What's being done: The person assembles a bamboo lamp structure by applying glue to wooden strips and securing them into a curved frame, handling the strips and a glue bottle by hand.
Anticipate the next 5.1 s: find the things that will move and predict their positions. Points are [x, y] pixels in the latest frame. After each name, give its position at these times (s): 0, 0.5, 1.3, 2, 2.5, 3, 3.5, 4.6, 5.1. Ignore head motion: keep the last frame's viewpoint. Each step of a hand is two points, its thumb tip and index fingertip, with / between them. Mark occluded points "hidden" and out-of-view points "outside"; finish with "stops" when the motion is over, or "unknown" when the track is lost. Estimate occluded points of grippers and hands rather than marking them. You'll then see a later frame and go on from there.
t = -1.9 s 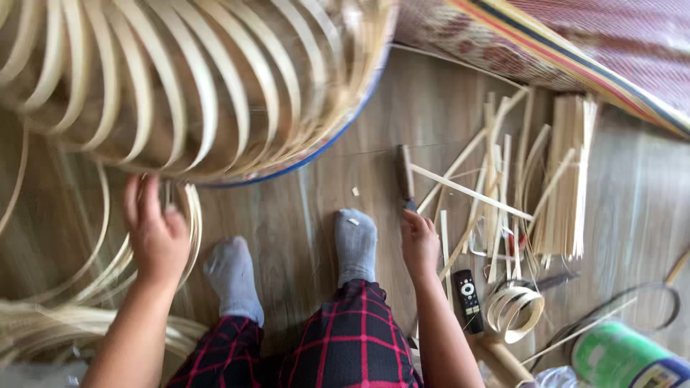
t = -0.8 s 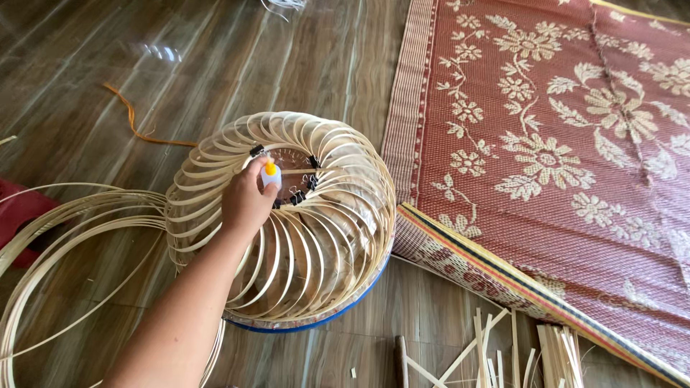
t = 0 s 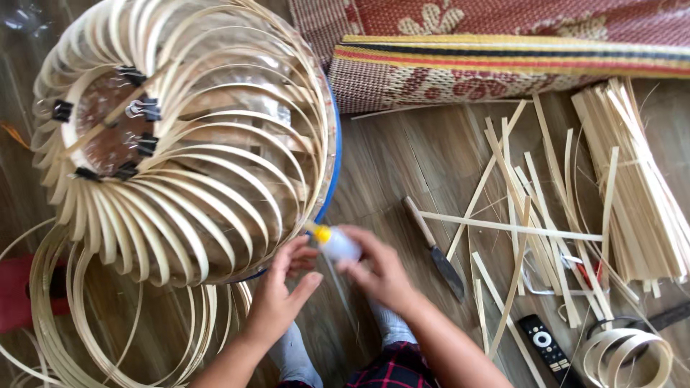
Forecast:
white glue bottle with yellow nozzle: [337, 244] [378, 192] [368, 205] [360, 229] [359, 232] [389, 225] [391, 213] [406, 219] [392, 220]
left hand: [318, 277]/[305, 241] [286, 342]/[286, 305] [286, 339]/[284, 305] [260, 338]/[260, 307] [189, 307]/[192, 292] [254, 298]/[267, 294] [266, 303]/[279, 295] [348, 208]/[349, 170] [344, 184]/[349, 173]
right hand: [340, 262]/[344, 227] [374, 198]/[378, 182] [359, 205]/[370, 194] [352, 230]/[363, 215] [349, 233]/[362, 217] [384, 224]/[393, 212] [383, 212]/[397, 201] [407, 220]/[408, 210] [387, 224]/[393, 210]

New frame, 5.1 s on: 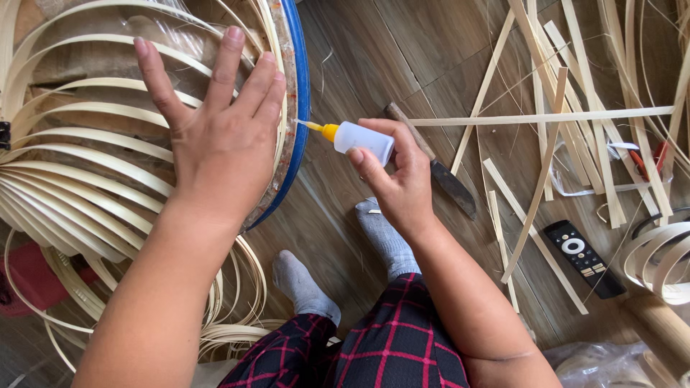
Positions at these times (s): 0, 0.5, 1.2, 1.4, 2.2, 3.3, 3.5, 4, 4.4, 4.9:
white glue bottle with yellow nozzle: [361, 141] [347, 142] [369, 131] [393, 124] [309, 73] [370, 147] [373, 162] [334, 182] [335, 182] [325, 208]
left hand: [268, 111]/[276, 89] [263, 127]/[265, 102] [262, 113]/[266, 91] [305, 162]/[293, 115] [304, 170]/[280, 117] [295, 189]/[257, 140] [301, 231]/[298, 188] [276, 256]/[273, 226] [265, 252]/[266, 230] [257, 246]/[265, 230]
right hand: [352, 151]/[362, 126] [334, 154]/[352, 121] [365, 142]/[371, 115] [393, 145]/[392, 117] [286, 85]/[311, 64] [354, 162]/[372, 129] [361, 177]/[378, 144] [316, 192]/[332, 158] [317, 190]/[333, 160] [311, 217]/[325, 186]

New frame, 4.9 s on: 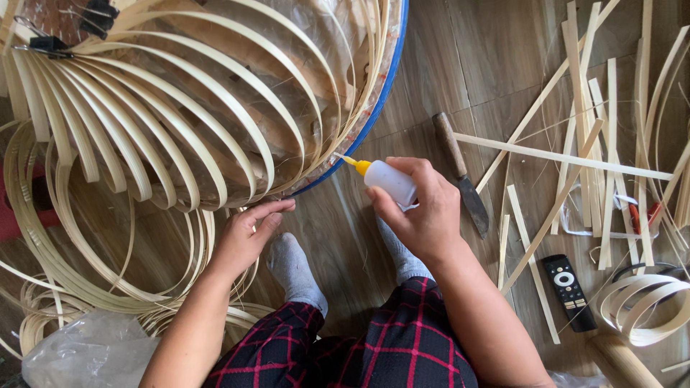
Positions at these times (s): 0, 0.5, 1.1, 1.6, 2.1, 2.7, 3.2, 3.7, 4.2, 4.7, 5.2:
white glue bottle with yellow nozzle: [388, 181] [372, 189] [352, 201] [334, 208] [322, 209] [332, 200] [410, 113] [398, 113] [377, 149] [409, 12] [514, 77]
round bamboo lamp frame on blue-rimmed mold: [199, 70] [199, 70] [199, 70] [199, 70] [199, 70] [199, 70] [226, 83] [198, 45] outside [148, 38] [166, 51]
left hand: [280, 216]/[290, 202] [279, 218]/[289, 202] [279, 218]/[290, 203] [280, 221]/[290, 204] [280, 228]/[284, 209] [275, 229]/[277, 207] [273, 228]/[276, 206] [274, 223]/[274, 202] [194, 195]/[195, 173] [289, 223]/[305, 205] [318, 201]/[316, 153]
right hand: [372, 187]/[393, 161] [356, 197]/[378, 170] [341, 211]/[360, 180] [326, 219]/[340, 187] [318, 220]/[331, 187] [332, 213]/[342, 179] [377, 112]/[412, 94] [373, 114]/[409, 97] [392, 153]/[397, 118] [416, 35]/[427, 12] [501, 131]/[526, 112]

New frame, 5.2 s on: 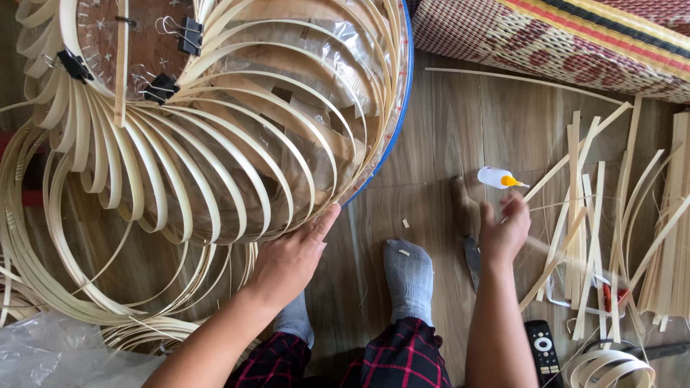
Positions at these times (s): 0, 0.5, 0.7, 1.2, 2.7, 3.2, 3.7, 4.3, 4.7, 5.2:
round bamboo lamp frame on blue-rimmed mold: [216, 92] [221, 101] [224, 75] [248, 44] [225, 56] [218, 69] [221, 91] [226, 96] [220, 85] [227, 94]
left hand: [322, 244]/[332, 203] [314, 231]/[340, 203] [315, 226]/[340, 191] [314, 221]/[320, 192] [352, 217]/[356, 167] [330, 240]/[341, 195] [371, 227]/[367, 167] [380, 209]/[368, 146] [378, 208]/[372, 147] [332, 246]/[339, 196]
right hand: [484, 206]/[505, 195] [354, 187]/[363, 187] [357, 181]/[368, 184] [372, 176]/[363, 168] [373, 150]/[383, 153] [392, 131]/[394, 136] [395, 123]/[392, 132] [385, 121]/[391, 134] [398, 121]/[394, 129] [356, 171]/[365, 172]

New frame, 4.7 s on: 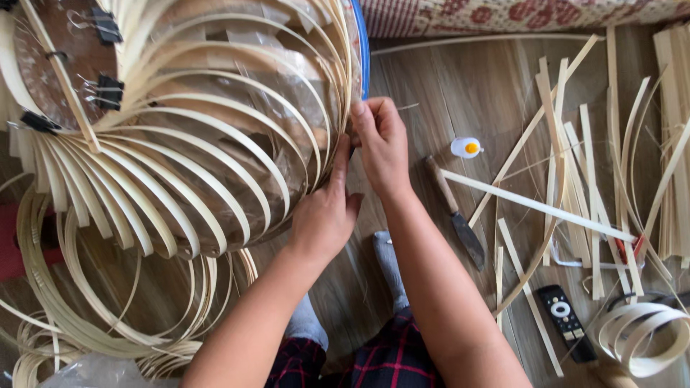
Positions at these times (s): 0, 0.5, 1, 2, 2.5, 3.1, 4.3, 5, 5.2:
round bamboo lamp frame on blue-rimmed mold: [178, 108] [186, 116] [183, 115] [177, 129] [188, 136] [217, 145] [176, 158] [186, 158] [182, 166]
long pale flat bamboo strip: [537, 206] [537, 206] [537, 206] [537, 206] [537, 206] [537, 206] [426, 248] [412, 190] [396, 176]
left hand: [357, 198]/[336, 138] [319, 244]/[310, 195] [309, 233]/[312, 190] [294, 237]/[304, 209] [303, 238]/[306, 199] [306, 237]/[305, 199] [360, 285]/[370, 283] [270, 246]/[269, 227] [260, 248]/[259, 222]
right hand: [357, 107]/[356, 115] [325, 166]/[336, 165] [328, 170]/[340, 170] [323, 171]/[332, 174] [332, 169]/[340, 174] [458, 228]/[468, 218] [407, 260]/[404, 263] [341, 212]/[314, 208] [307, 200]/[285, 201]

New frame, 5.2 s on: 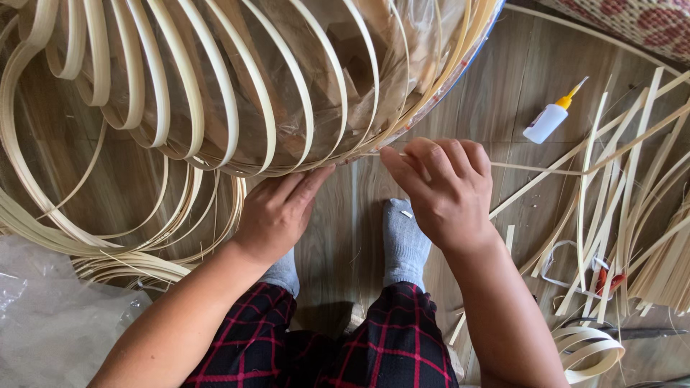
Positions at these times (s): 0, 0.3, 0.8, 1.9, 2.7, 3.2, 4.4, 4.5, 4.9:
round bamboo lamp frame on blue-rimmed mold: [253, 59] [253, 67] [250, 64] [265, 60] [265, 60] [265, 60] [258, 81] [259, 83] [269, 86]
long pale flat bamboo strip: [528, 168] [511, 146] [519, 153] [470, 207] [484, 213] [498, 258] [514, 192] stops
left hand: [310, 189]/[329, 161] [309, 189]/[330, 161] [320, 194]/[346, 161] [367, 234]/[368, 209] [375, 239]/[388, 202] [369, 249]/[369, 250] [333, 193]/[353, 169] stops
right hand: [407, 158]/[387, 151] [390, 158]/[375, 149] [387, 165]/[375, 152] [406, 213]/[417, 212] [469, 206]/[467, 202] [424, 253]/[422, 247] [397, 139]/[407, 134] [394, 140]/[400, 134] [385, 147]/[386, 141]

